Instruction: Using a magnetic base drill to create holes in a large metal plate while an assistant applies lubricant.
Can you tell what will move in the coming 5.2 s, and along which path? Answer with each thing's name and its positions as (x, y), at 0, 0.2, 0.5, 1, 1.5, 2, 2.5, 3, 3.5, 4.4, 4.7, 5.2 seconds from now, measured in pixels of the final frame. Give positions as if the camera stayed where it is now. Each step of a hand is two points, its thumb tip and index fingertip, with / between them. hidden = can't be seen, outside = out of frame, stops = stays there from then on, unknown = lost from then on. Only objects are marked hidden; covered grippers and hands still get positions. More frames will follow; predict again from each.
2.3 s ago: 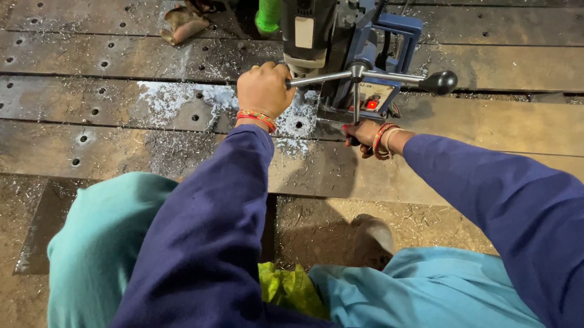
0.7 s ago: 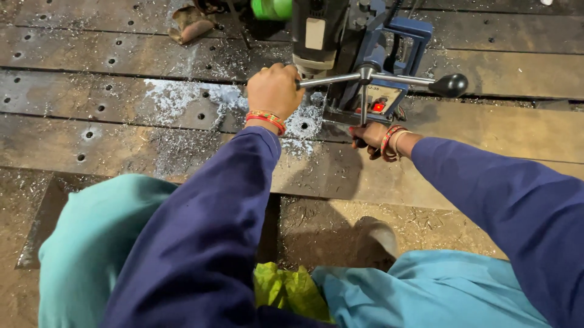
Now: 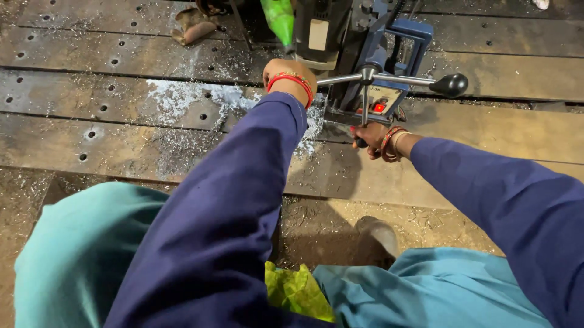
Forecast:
three-spoke chrome drill feed handle with black knobs: (368, 74) (369, 74) (367, 75) (367, 76) (368, 77) (362, 78) (359, 72) (355, 78) (354, 86) stops
left hand: (301, 89)/(293, 89) (300, 97)/(291, 94) (303, 94)/(298, 93) (306, 91)/(301, 92) (312, 97)/(304, 95) (316, 99)/(308, 99) (315, 99)/(302, 102) (316, 102)/(299, 102) (314, 106)/(300, 107) (314, 104)/(301, 111) stops
right hand: (355, 130)/(354, 138) (354, 129)/(353, 137) (354, 130)/(355, 138) (353, 130)/(355, 139) (376, 137)/(373, 138) (423, 56)/(421, 85) (406, 77)/(400, 86) (396, 83)/(395, 98) (420, 64)/(413, 96) (503, 59)/(454, 78) (506, 61)/(461, 85) (484, 67)/(461, 83)

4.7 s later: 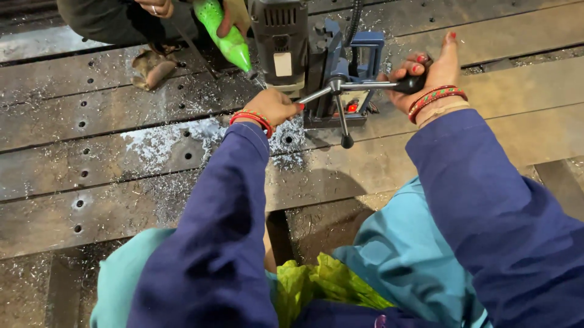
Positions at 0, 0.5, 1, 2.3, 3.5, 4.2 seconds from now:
left hand: (301, 109)/(289, 116) (301, 107)/(289, 117) (302, 106)/(289, 117) (281, 75)/(273, 74) (289, 89)/(256, 51) (288, 89)/(254, 53)
right hand: (458, 32)/(427, 62) (442, 41)/(427, 60) (432, 42)/(427, 59) (436, 38)/(431, 51) (434, 44)/(429, 54) (437, 44)/(429, 55)

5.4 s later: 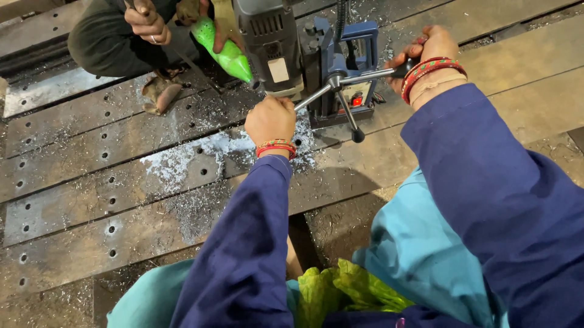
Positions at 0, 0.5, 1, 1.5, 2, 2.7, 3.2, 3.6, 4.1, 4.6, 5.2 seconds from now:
left hand: (284, 96)/(277, 107) (280, 99)/(275, 104) (277, 101)/(280, 102) (273, 103)/(264, 90) (272, 106)/(255, 82) (268, 104)/(261, 91) (267, 104)/(262, 91) (266, 104)/(263, 93) (260, 98)/(258, 100) (278, 102)/(270, 110) (305, 106)/(287, 113)

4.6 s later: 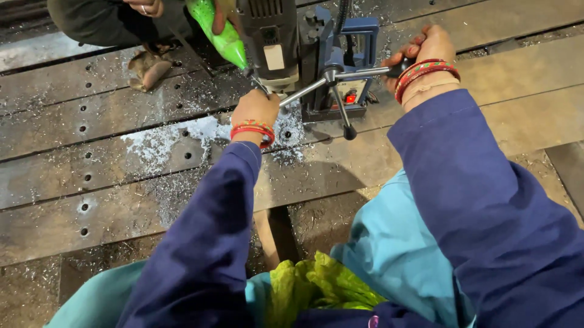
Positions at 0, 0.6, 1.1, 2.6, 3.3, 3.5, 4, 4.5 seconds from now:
left hand: (272, 93)/(263, 100) (300, 100)/(281, 105) (303, 103)/(281, 110) (300, 104)/(281, 109) stops

